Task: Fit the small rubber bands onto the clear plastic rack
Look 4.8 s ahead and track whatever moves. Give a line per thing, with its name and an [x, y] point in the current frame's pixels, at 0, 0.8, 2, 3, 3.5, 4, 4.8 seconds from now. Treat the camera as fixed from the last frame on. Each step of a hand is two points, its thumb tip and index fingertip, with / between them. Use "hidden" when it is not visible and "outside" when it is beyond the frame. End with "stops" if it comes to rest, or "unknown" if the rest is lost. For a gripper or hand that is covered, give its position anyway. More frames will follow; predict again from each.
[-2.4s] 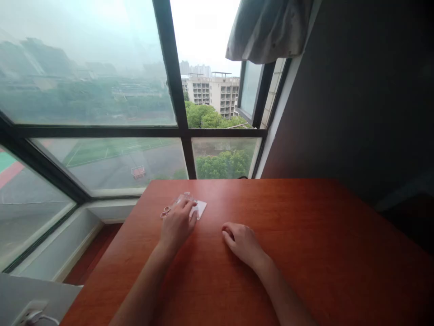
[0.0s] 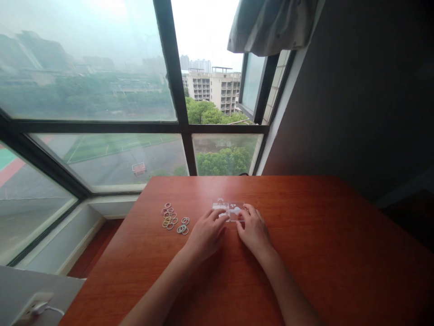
pile of small colored rubber bands: [173, 220] [200, 229] [221, 245] [223, 249] [224, 253] [226, 250] [223, 247]
left hand: [222, 227]/[231, 219] [195, 234]/[198, 229] [207, 238]/[210, 243] [206, 230]/[207, 231] [219, 259]/[224, 249] [220, 241]/[220, 243] [214, 232]/[215, 232]
right hand: [241, 221]/[239, 217] [241, 218]/[238, 209] [238, 222]/[232, 220] [230, 231]/[227, 232] [230, 245]/[226, 246] [240, 257]/[235, 247] [237, 229]/[234, 232]

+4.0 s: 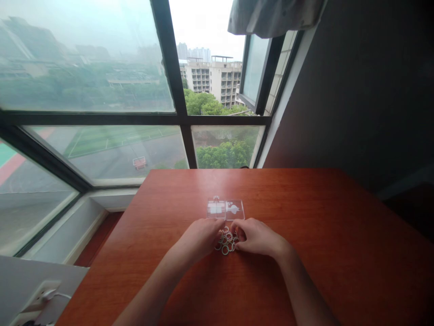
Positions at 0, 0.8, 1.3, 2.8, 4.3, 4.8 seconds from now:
left hand: [220, 233]/[220, 235] [215, 224]/[215, 224] [216, 226]/[216, 226] [216, 229]/[216, 233] [206, 206]/[207, 206] [208, 207]/[210, 208]
right hand: [240, 249]/[235, 239] [237, 221]/[234, 224] [237, 222]/[234, 224] [232, 232]/[230, 235] [236, 228]/[235, 232] [235, 225]/[235, 229]

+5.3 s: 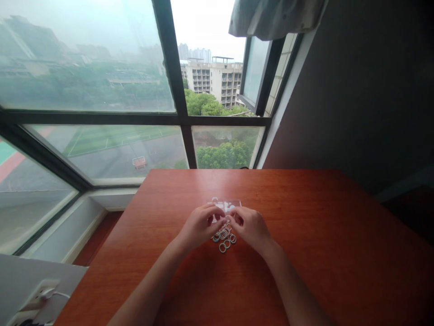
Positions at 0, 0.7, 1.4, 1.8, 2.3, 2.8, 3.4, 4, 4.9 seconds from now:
left hand: [224, 220]/[224, 222] [220, 220]/[222, 223] [206, 206]/[206, 209] [205, 206]/[205, 209] [206, 210]/[208, 211] [206, 213]/[209, 211] [213, 213]/[217, 210] [209, 206]/[209, 208] [209, 207]/[210, 209]
right hand: [231, 218]/[231, 220] [230, 218]/[229, 219] [231, 228]/[231, 230] [228, 231]/[226, 233] [226, 229]/[225, 232] [227, 229]/[226, 231] [227, 224]/[226, 224] [232, 222]/[231, 225] [232, 227]/[233, 229]

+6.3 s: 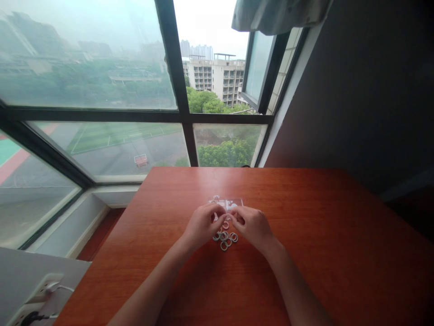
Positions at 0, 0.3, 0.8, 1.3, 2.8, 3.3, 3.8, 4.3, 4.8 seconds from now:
small rubber band: [227, 216] [215, 205] [212, 204] [211, 202] hidden hidden hidden hidden hidden
left hand: [224, 217]/[224, 219] [213, 208]/[213, 211] [210, 207]/[208, 210] [208, 202]/[208, 201] [216, 212]/[219, 215] [209, 207]/[208, 210] [207, 202]/[208, 202] [208, 203]/[210, 202] [210, 204]/[213, 203]
right hand: [233, 217]/[231, 218] [236, 229]/[232, 233] [237, 232]/[233, 236] [235, 224]/[234, 226] [231, 219]/[231, 221] [229, 224]/[230, 226] [236, 229]/[237, 232] [234, 228]/[234, 233] [230, 225]/[231, 228]

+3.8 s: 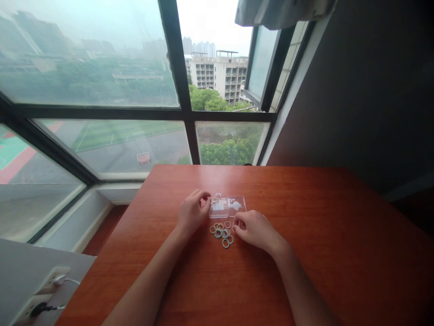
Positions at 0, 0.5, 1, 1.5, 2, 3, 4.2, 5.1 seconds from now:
small rubber band: hidden hidden [229, 222] [230, 212] [228, 213] [229, 214] [213, 200] hidden
left hand: [209, 200]/[210, 200] [210, 201]/[212, 199] [211, 202]/[214, 201] [227, 214]/[227, 216] [227, 212]/[226, 216] [225, 213]/[226, 216] [209, 200]/[210, 200] [213, 227]/[215, 228]
right hand: [237, 226]/[238, 230] [236, 226]/[235, 230] [232, 223]/[232, 226] [234, 213]/[233, 215] [233, 212]/[231, 212] [233, 215]/[232, 216] [231, 220]/[231, 223] [238, 224]/[238, 226]

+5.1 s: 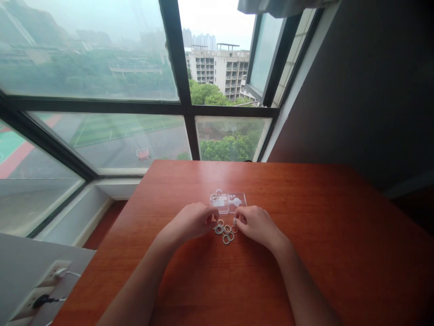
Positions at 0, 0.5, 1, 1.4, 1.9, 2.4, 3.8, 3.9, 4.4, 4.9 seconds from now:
small pink rubber band: [235, 220] [232, 217] [232, 216] [232, 216] [231, 216] [229, 212] hidden hidden hidden hidden
left hand: [213, 223]/[215, 224] [217, 228]/[216, 234] [215, 228]/[215, 233] [216, 228]/[215, 234] [223, 219]/[224, 221] [225, 211]/[226, 213] [215, 200]/[219, 200] [217, 202]/[222, 201] [226, 211]/[229, 214] [224, 210]/[225, 214]
right hand: [238, 220]/[238, 222] [239, 220]/[238, 223] [238, 222]/[237, 224] [240, 222]/[237, 224] [235, 221]/[235, 225] [233, 212]/[232, 213] [231, 223]/[232, 227] [231, 219]/[232, 223] [232, 212]/[231, 214] [233, 210]/[232, 213]

